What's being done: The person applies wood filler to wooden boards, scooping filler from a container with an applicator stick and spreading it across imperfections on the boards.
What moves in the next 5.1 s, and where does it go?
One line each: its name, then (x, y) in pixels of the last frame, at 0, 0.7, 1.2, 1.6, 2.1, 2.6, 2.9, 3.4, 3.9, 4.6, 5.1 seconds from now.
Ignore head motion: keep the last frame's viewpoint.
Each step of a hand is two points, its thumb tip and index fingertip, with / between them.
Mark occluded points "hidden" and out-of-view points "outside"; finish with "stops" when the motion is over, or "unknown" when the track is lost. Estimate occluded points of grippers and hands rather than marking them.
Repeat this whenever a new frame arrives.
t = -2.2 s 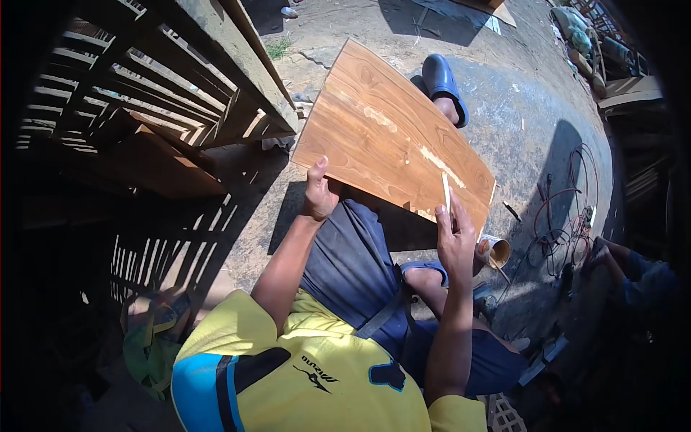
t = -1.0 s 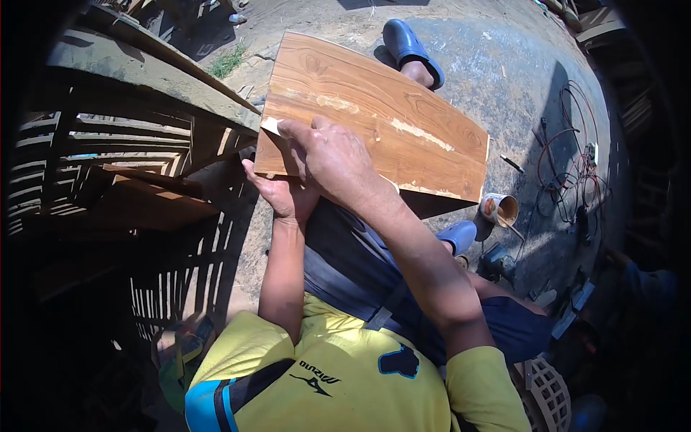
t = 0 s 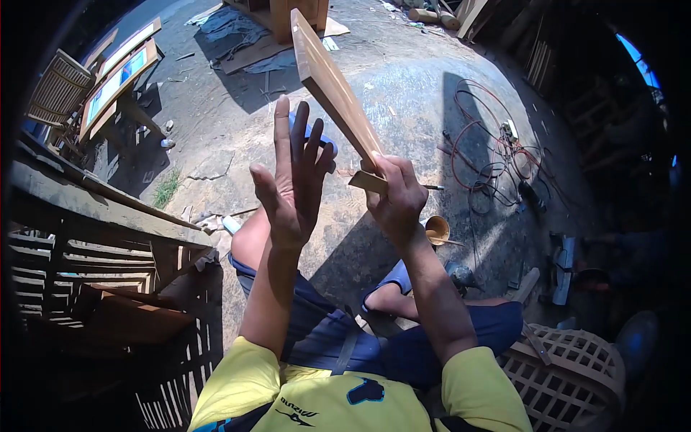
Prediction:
long wooden board with filler streaks: (335, 92) (409, 110) (355, 141) (347, 158) (345, 172) (350, 194) (340, 191) (340, 202) (334, 189) (273, 208) (255, 188)
flat pale applicator stick: (369, 183) (509, 82) (477, 156) (442, 195) (439, 203) (437, 193) (435, 198) (439, 198) (406, 226) (341, 330) (340, 329)
left hand: (236, 169)/(287, 104) (342, 130)/(356, 136) (305, 150)/(322, 149) (293, 148)/(315, 146) (282, 153)/(301, 147) (278, 160)/(299, 156) (268, 161)/(287, 157) (266, 166)/(286, 161) (282, 145)/(302, 150) (250, 187)/(281, 171) (237, 200)/(265, 177)
right hand: (369, 172)/(376, 156) (493, 62)/(484, 66) (466, 125)/(458, 130) (428, 173)/(421, 183) (423, 186)/(417, 196) (418, 188)/(415, 202) (418, 194)/(418, 208) (419, 194)/(415, 199) (392, 236)/(391, 211) (336, 327)/(317, 306) (329, 317)/(324, 305)

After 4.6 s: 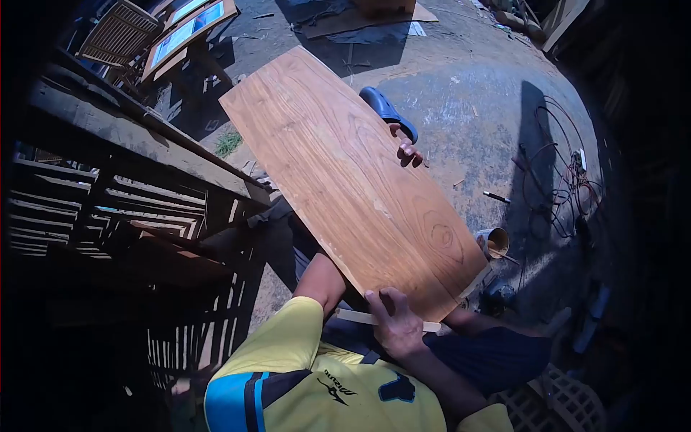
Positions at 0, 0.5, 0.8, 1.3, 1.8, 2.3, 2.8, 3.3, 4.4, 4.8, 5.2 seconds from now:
long wooden board with filler streaks: (351, 184) (342, 159) (342, 162) (355, 158) (393, 130) (393, 145) (376, 130) (369, 139) (290, 42) (289, 4) (230, 109)
flat pale applicator stick: (387, 322) (385, 321) (437, 277) (477, 220) (508, 227) (536, 222) (430, 183) (442, 199) (526, 258) (551, 297) (581, 275)
left hand: (333, 157)/(366, 147) (318, 168)/(350, 150) (311, 163)/(342, 141) (302, 157)/(331, 132) (308, 109)/(339, 94) (301, 118)/(331, 100) (295, 136)/(319, 114) (302, 140)/(323, 121) (243, 34)/(255, 37) outside (166, 157)/(172, 147)
right hand: (381, 317)/(371, 293) (378, 306)/(378, 294) (430, 272)/(440, 257) (468, 217)/(472, 225) (498, 214)/(496, 240) (529, 207)/(529, 208) (429, 203)/(426, 181) (437, 199)/(430, 181) (516, 261)/(519, 249) (548, 274)/(549, 258) (584, 241)/(575, 227)

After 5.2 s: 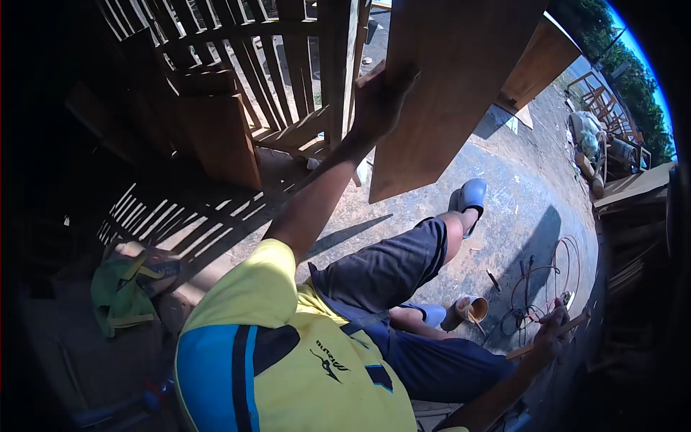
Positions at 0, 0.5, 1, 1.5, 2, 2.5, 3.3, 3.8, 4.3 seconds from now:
long wooden board with filler streaks: (448, 86) (347, 107) (298, 89) (302, 89) (347, 103) stops
short wooden board with a knot: (221, 140) (221, 140) (221, 140) (221, 140) (221, 140) (203, 178) (394, 196) (420, 226) (428, 232)
flat pale applicator stick: (548, 336) (540, 330) (544, 320) (544, 323) (554, 330) (571, 337) (555, 298) (480, 320) (485, 279)
left hand: (417, 71)/(411, 69) (306, 126)/(304, 123) (255, 93)/(258, 101) (250, 93)/(253, 95) (217, 126)/(218, 95) (182, 165)/(183, 154) (358, 111)/(343, 95) (414, 177)/(414, 175) (407, 193)/(400, 179)
right hand: (561, 310)/(558, 301) (550, 303)/(544, 300) (555, 294)/(550, 290) (551, 300)/(548, 295) (566, 308)/(563, 302) (586, 316)/(580, 308) (561, 274)/(547, 271) (489, 303)/(475, 304) (482, 268)/(476, 262)

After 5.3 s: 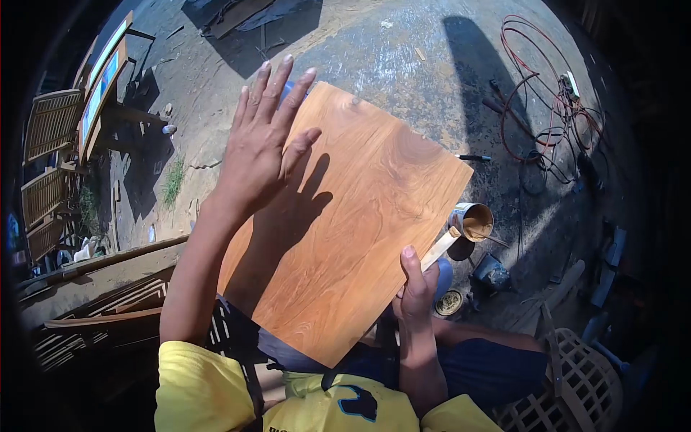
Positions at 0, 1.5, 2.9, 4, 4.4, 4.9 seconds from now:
short wooden board with a knot: (340, 221) (331, 244) (339, 253) (308, 228) (281, 235) (273, 227)
flat pale applicator stick: (434, 254) (496, 239) (478, 229) (489, 242) (313, 253) (283, 239)
left hand: (289, 124)/(280, 81) (281, 226)/(284, 218) (253, 277)/(235, 241) (208, 219)/(226, 200) (195, 222)/(223, 203) (196, 221)/(222, 203)
right hand: (409, 247)/(407, 226) (505, 240)/(505, 239) (486, 232)/(485, 228) (493, 243)/(489, 241) (320, 265)/(314, 243) (289, 251)/(281, 235)

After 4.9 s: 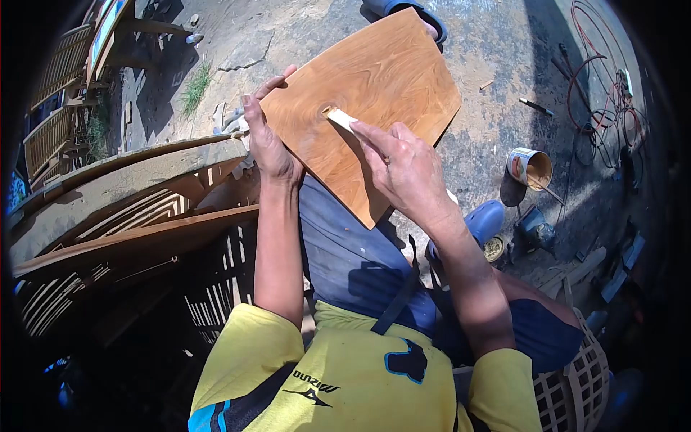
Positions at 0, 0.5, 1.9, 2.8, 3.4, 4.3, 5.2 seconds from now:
short wooden board with a knot: (362, 108) (366, 106) (378, 101) (387, 93) (391, 98) (389, 98) (378, 108)
flat pale applicator stick: (362, 132) (373, 132) (397, 140) (443, 49) (469, 74) (456, 89) (466, 103)
left hand: (241, 97)/(282, 77) (243, 98)/(282, 78) (249, 95)/(282, 75) (286, 90)/(284, 75) stops
right hand: (367, 147)/(360, 126) (376, 140)/(368, 122) (385, 133)/(379, 118) (450, 52)/(443, 45) (472, 83)/(466, 76) (462, 97)/(456, 87) (473, 107)/(462, 102)

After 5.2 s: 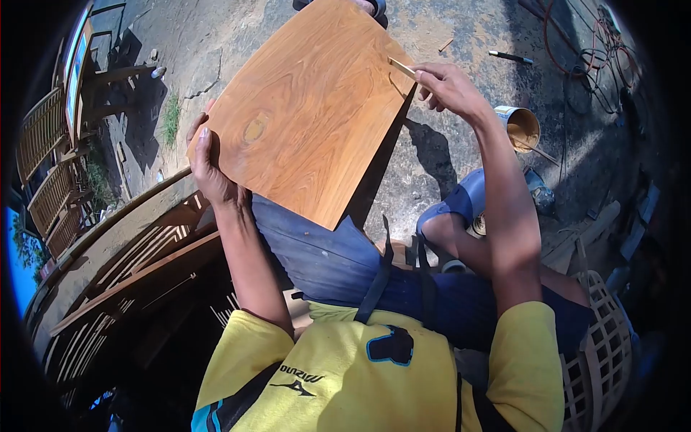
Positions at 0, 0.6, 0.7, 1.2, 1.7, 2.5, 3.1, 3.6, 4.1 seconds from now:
short wooden board with a knot: (302, 113) (288, 136) (285, 134) (283, 137) (287, 136) (293, 133) (295, 130) (290, 131) (281, 139)
flat pale applicator stick: (412, 73) (315, 202) (303, 205) (285, 206) (294, 197) (312, 184) (319, 167) (306, 185) (317, 189)
left hand: (204, 131)/(208, 111) (185, 140)/(206, 114) stops
right hand: (419, 77)/(410, 73) (315, 196)/(303, 189) (304, 204)/(292, 196) (302, 222)/(288, 202) (311, 216)/(299, 197) (320, 196)/(311, 176) (327, 181)/(321, 162) (311, 191)/(299, 174) (307, 197)/(285, 191)

